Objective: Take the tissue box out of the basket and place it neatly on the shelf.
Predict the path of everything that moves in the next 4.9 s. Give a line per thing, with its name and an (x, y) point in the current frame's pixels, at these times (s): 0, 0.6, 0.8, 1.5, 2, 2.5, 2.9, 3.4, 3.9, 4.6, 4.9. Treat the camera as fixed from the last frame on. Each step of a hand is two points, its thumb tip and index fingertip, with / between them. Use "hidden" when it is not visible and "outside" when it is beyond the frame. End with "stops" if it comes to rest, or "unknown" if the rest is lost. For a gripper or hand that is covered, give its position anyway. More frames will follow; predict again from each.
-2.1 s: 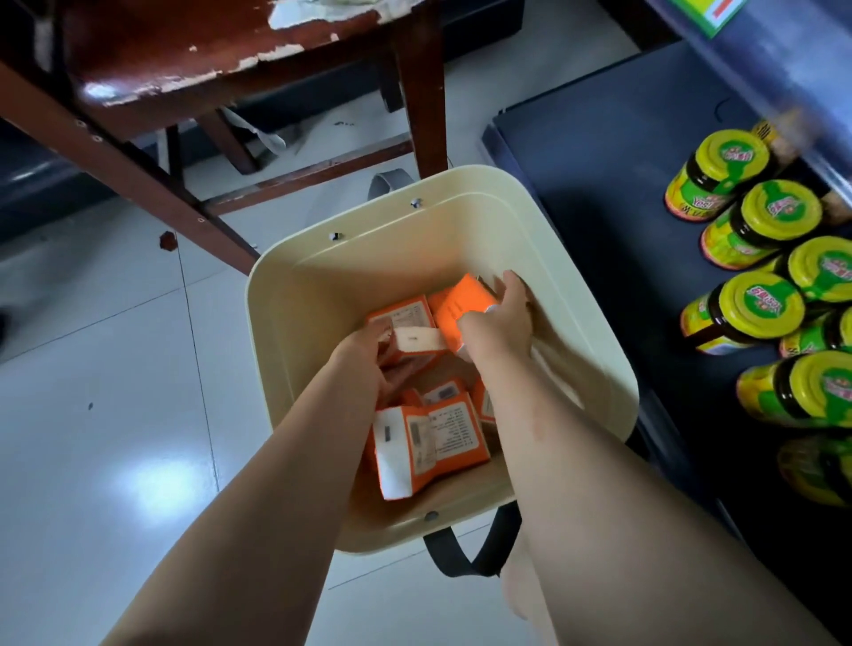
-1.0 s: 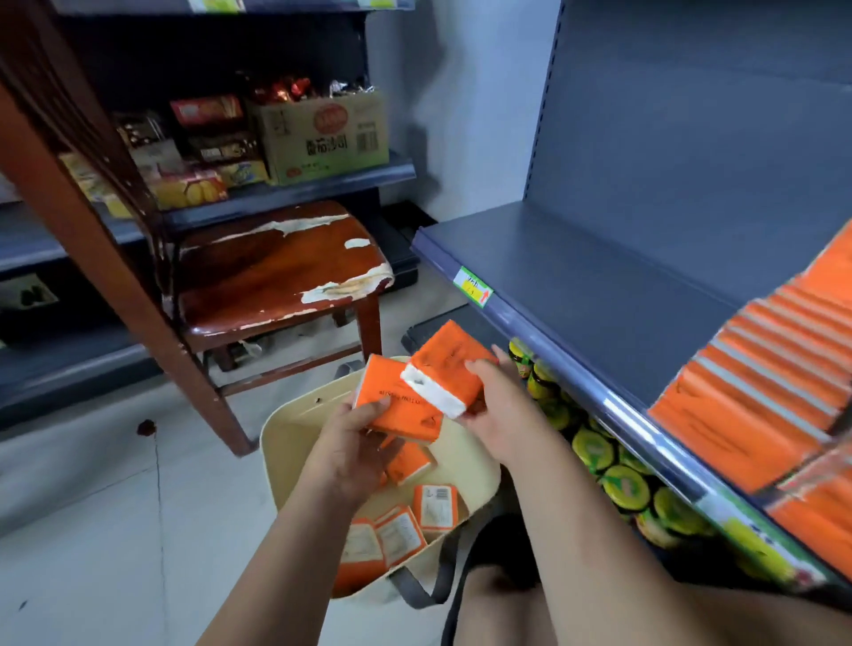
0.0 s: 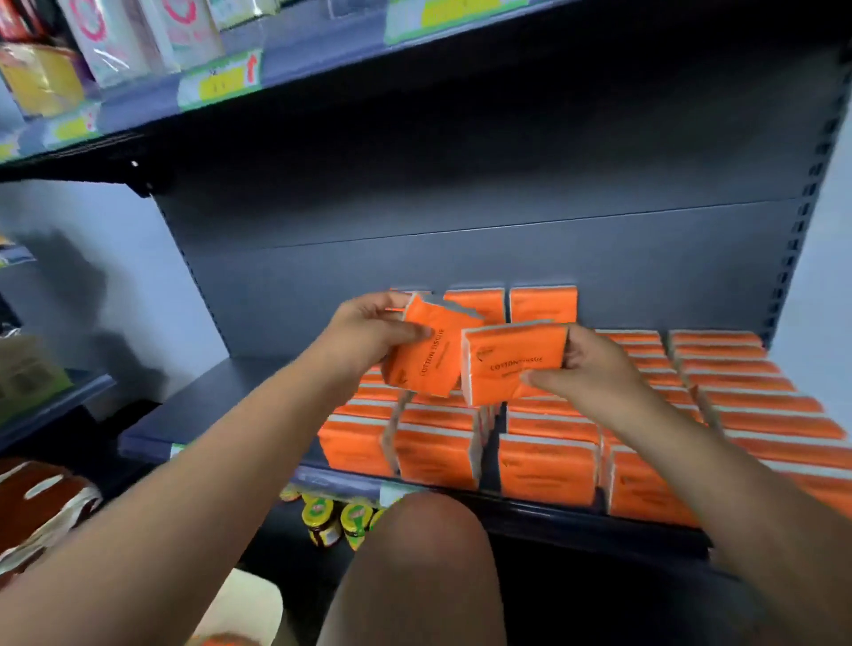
orange tissue pack: (429, 346) (597, 302) (631, 294) (641, 315) (652, 333) (665, 318) (677, 305) (639, 309) stops
orange tissue pack: (515, 361) (696, 323) (727, 324) (728, 310) (721, 312) (728, 313) (735, 303) (725, 314) stops
left hand: (425, 340)/(424, 321) (596, 291)/(600, 271) (631, 285)/(636, 260) (644, 300)/(651, 287) (688, 305)/(699, 289) (686, 299)/(695, 284) (689, 314)/(664, 287) (492, 360)/(459, 322) (209, 512)/(160, 488) outside outside
right hand: (525, 386)/(533, 351) (722, 334)/(731, 318) (764, 339)/(781, 331) (774, 323)/(768, 311) (779, 319)/(764, 300) (770, 326)/(762, 327) (725, 310)/(743, 313) (505, 348)/(524, 321) (214, 498)/(246, 445) outside outside

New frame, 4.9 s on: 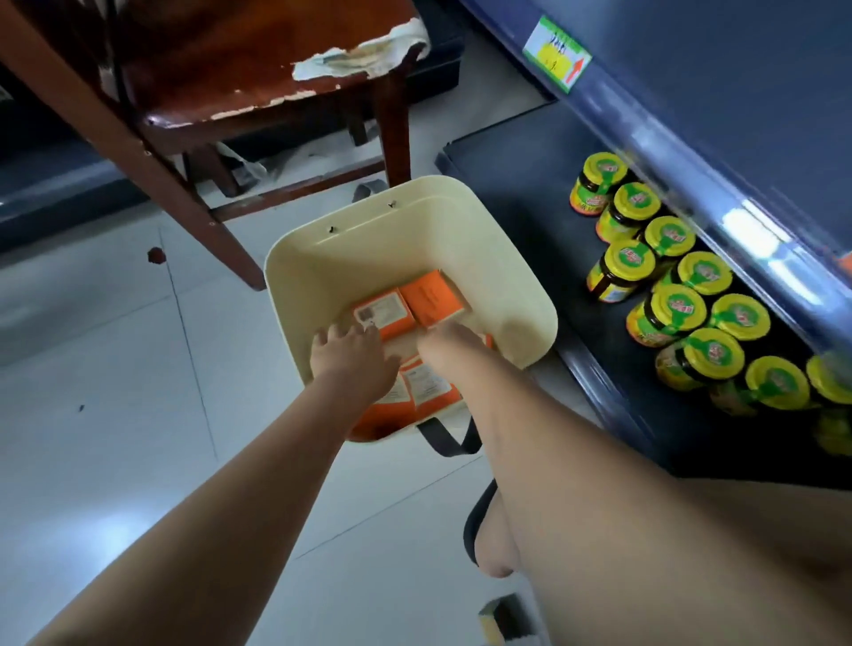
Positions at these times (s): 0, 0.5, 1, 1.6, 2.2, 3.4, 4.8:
orange tissue pack: (386, 404) (374, 399) (386, 352) (415, 288) (508, 215) hidden hidden
orange tissue pack: (429, 384) (416, 387) (433, 322) (471, 243) (609, 131) hidden hidden
left hand: (398, 352)/(371, 330) (383, 379)/(364, 371) (384, 345)/(380, 330) (418, 280)/(392, 257) (500, 209)/(487, 148) unknown
right hand: (436, 344)/(437, 354) (414, 380)/(429, 385) (442, 326)/(452, 320) (496, 253)/(518, 233) (619, 190)/(631, 140) unknown

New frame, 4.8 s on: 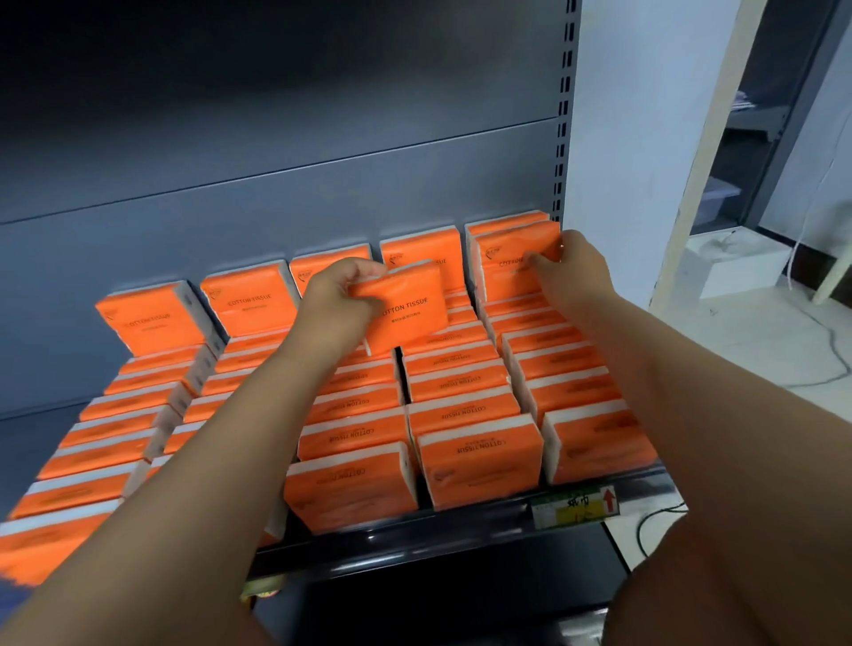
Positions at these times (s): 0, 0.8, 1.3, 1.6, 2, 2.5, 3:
orange tissue pack: (402, 306) (412, 285) (427, 281) (426, 280) (422, 278) (413, 289) hidden
left hand: (371, 307)/(387, 273) (376, 303)/(389, 261) (392, 292)/(389, 253) (390, 287)/(388, 252) (405, 281)/(383, 251) (235, 350)/(192, 318) outside
right hand: (535, 248)/(548, 242) (494, 283)/(488, 292) (468, 287)/(466, 280) (467, 290)/(469, 294) (456, 284)/(470, 301) (274, 337)/(301, 285) outside

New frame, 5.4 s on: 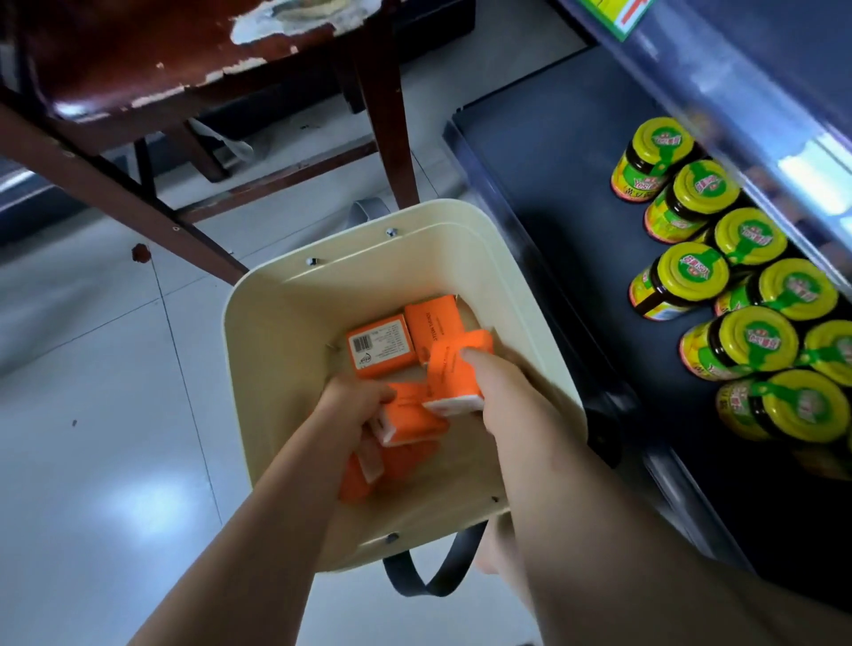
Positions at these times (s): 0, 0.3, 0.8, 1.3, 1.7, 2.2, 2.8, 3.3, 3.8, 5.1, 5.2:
orange tissue pack: (410, 413) (382, 405) (395, 392) hidden hidden hidden hidden hidden hidden hidden hidden
orange tissue pack: (457, 372) (455, 360) (542, 266) hidden hidden hidden hidden hidden hidden hidden hidden
left hand: (393, 394)/(379, 401) (372, 400)/(371, 383) (361, 376)/(376, 328) unknown
right hand: (457, 347)/(463, 383) (453, 347)/(462, 343) (566, 252)/(576, 253) unknown

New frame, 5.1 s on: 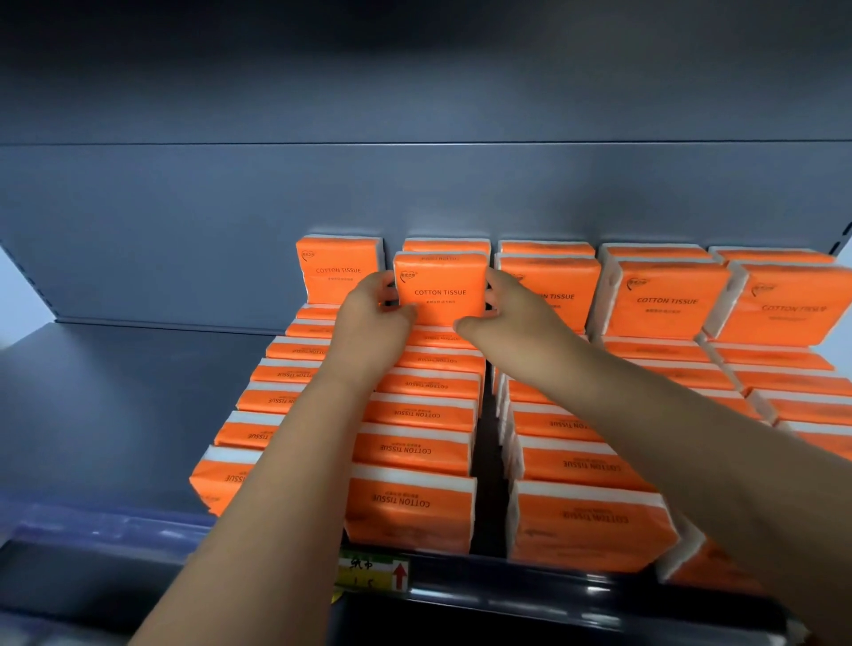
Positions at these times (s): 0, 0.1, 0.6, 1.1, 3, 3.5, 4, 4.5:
left hand: (409, 303)/(414, 277) (412, 304)/(413, 273) (417, 295)/(413, 274) (249, 375)/(170, 320) outside outside outside outside
right hand: (457, 318)/(456, 287) (454, 317)/(457, 284) (459, 296)/(473, 311) (267, 366)/(304, 295) outside outside outside (49, 558)/(64, 545)

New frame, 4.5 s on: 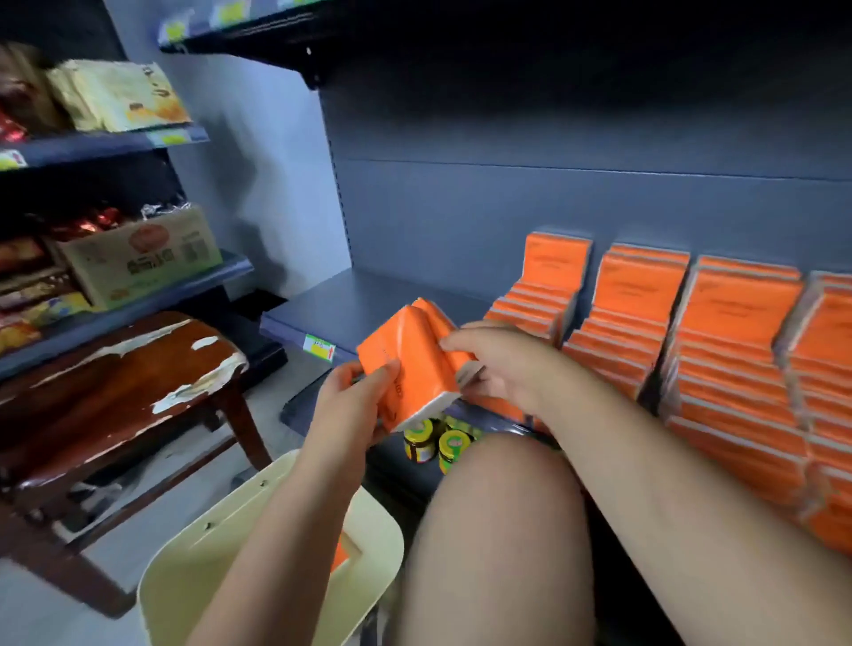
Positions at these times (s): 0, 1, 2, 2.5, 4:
orange tissue pack: (406, 368) (521, 255) (509, 259) (519, 258) (528, 277)
orange tissue pack: (446, 340) (601, 246) (552, 261) hidden (540, 249)
left hand: (397, 359)/(391, 365) (502, 261)/(502, 250) (481, 274)/(476, 255) (498, 259)/(480, 244) (429, 341)/(395, 312)
right hand: (438, 348)/(439, 347) (619, 252)/(614, 248) (564, 260)/(568, 253) (547, 266)/(541, 235) (445, 326)/(468, 298)

